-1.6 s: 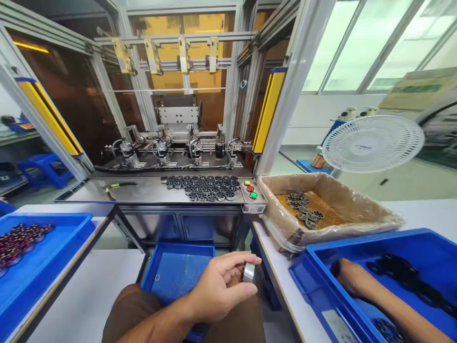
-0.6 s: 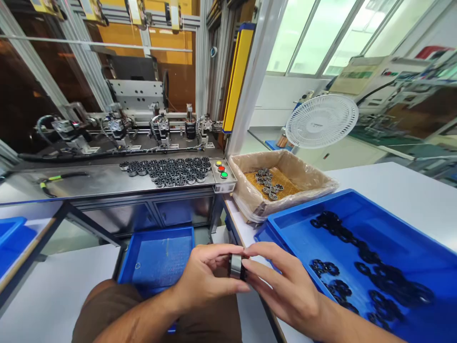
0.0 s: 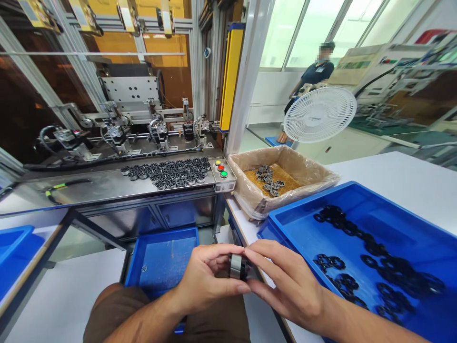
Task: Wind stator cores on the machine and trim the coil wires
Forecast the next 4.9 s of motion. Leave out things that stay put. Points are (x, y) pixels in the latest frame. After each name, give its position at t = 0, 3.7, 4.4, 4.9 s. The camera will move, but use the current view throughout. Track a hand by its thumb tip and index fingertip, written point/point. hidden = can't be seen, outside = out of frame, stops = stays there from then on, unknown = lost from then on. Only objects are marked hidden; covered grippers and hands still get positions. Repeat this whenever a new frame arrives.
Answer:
silver metal stator core: hidden (221, 228) (229, 261) (236, 261)
left hand: (250, 295)/(245, 252) (229, 239)/(228, 218) (242, 288)/(236, 247) (249, 291)/(242, 247)

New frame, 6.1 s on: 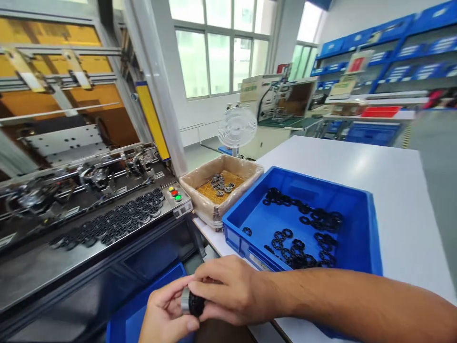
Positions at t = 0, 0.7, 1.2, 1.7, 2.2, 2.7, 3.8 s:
silver metal stator core: (186, 301) (193, 292) (182, 272) (162, 282) (191, 295) (186, 295) (168, 281)
black plastic end cap: (196, 304) (198, 298) (181, 279) hidden hidden hidden hidden
black plastic end cap: hidden hidden hidden (253, 207) (196, 295) (192, 295) hidden
left hand: (200, 323)/(195, 276) (194, 301)/(197, 269) (180, 272)/(188, 255) (171, 287)/(174, 262) (204, 321)/(201, 269) (205, 320)/(197, 272) (168, 281)/(173, 258)
right hand: (198, 310)/(194, 289) (194, 302)/(189, 246) (242, 223)/(245, 224) (249, 207)/(253, 210) (206, 279)/(188, 283) (205, 292)/(189, 278) (212, 290)/(192, 284)

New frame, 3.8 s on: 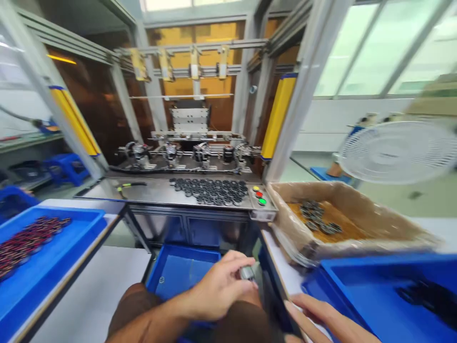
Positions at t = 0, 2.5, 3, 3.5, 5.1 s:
silver metal stator core: hidden (285, 241) (259, 295) (274, 309) (264, 301)
black plastic end cap: hidden hidden (290, 304) (284, 317) (279, 315)
left hand: (248, 275)/(254, 256) (296, 255)/(294, 232) (268, 325)/(264, 277) outside/(282, 297) (274, 329)/(275, 290)

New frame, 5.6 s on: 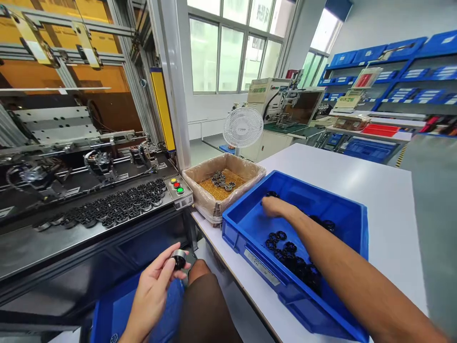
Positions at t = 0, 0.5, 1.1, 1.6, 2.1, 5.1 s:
silver metal stator core: (178, 257) (167, 266) (189, 281) (184, 281) (186, 288) hidden
black plastic end cap: hidden (266, 212) (197, 282) (189, 280) (190, 288) hidden
left hand: (176, 257)/(179, 244) (177, 270)/(177, 248) (202, 303)/(198, 264) (197, 302)/(191, 262) (197, 315)/(196, 267) unknown
right hand: (249, 210)/(250, 206) (250, 193)/(257, 201) (198, 289)/(202, 292) (198, 276)/(183, 271) (197, 287)/(180, 282) outside

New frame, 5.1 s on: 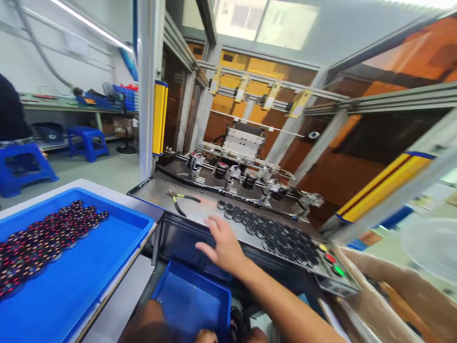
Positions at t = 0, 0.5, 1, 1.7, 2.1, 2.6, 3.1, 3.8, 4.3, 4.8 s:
green-and-black cutting pliers: (180, 200) (178, 200) (192, 194) (189, 145) (187, 150) (188, 152) (211, 140) (220, 161) (258, 153) (259, 168)
right hand: (197, 245)/(202, 221) (180, 207)/(183, 194) (190, 195)/(190, 194) (189, 138)/(185, 142) (188, 143)/(185, 147) (188, 144)/(185, 147) (209, 132)/(205, 139) (220, 156)/(218, 158) (258, 149)/(251, 155) (258, 163)/(255, 168)

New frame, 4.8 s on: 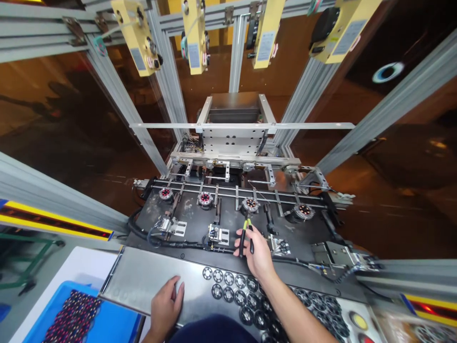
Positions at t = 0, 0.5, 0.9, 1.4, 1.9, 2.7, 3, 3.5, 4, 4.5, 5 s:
green-and-black cutting pliers: (247, 232) (247, 231) (304, 254) (311, 243) (318, 245) (188, 285) stops
left hand: (181, 284)/(180, 277) (181, 284)/(180, 277) (182, 285)/(180, 277) (183, 286)/(179, 277) (183, 285)/(180, 279) (178, 304)/(181, 308) (170, 307)/(180, 300) (161, 201)/(160, 192) (167, 196)/(168, 190) stops
right hand: (244, 227)/(243, 226) (243, 229)/(242, 230) (311, 255)/(297, 242) (313, 237)/(306, 232) (321, 249)/(314, 241) (186, 315)/(186, 280) (193, 309)/(187, 293) (203, 204)/(200, 197) (202, 205)/(200, 199) (202, 205)/(199, 198) (196, 199)/(196, 195)

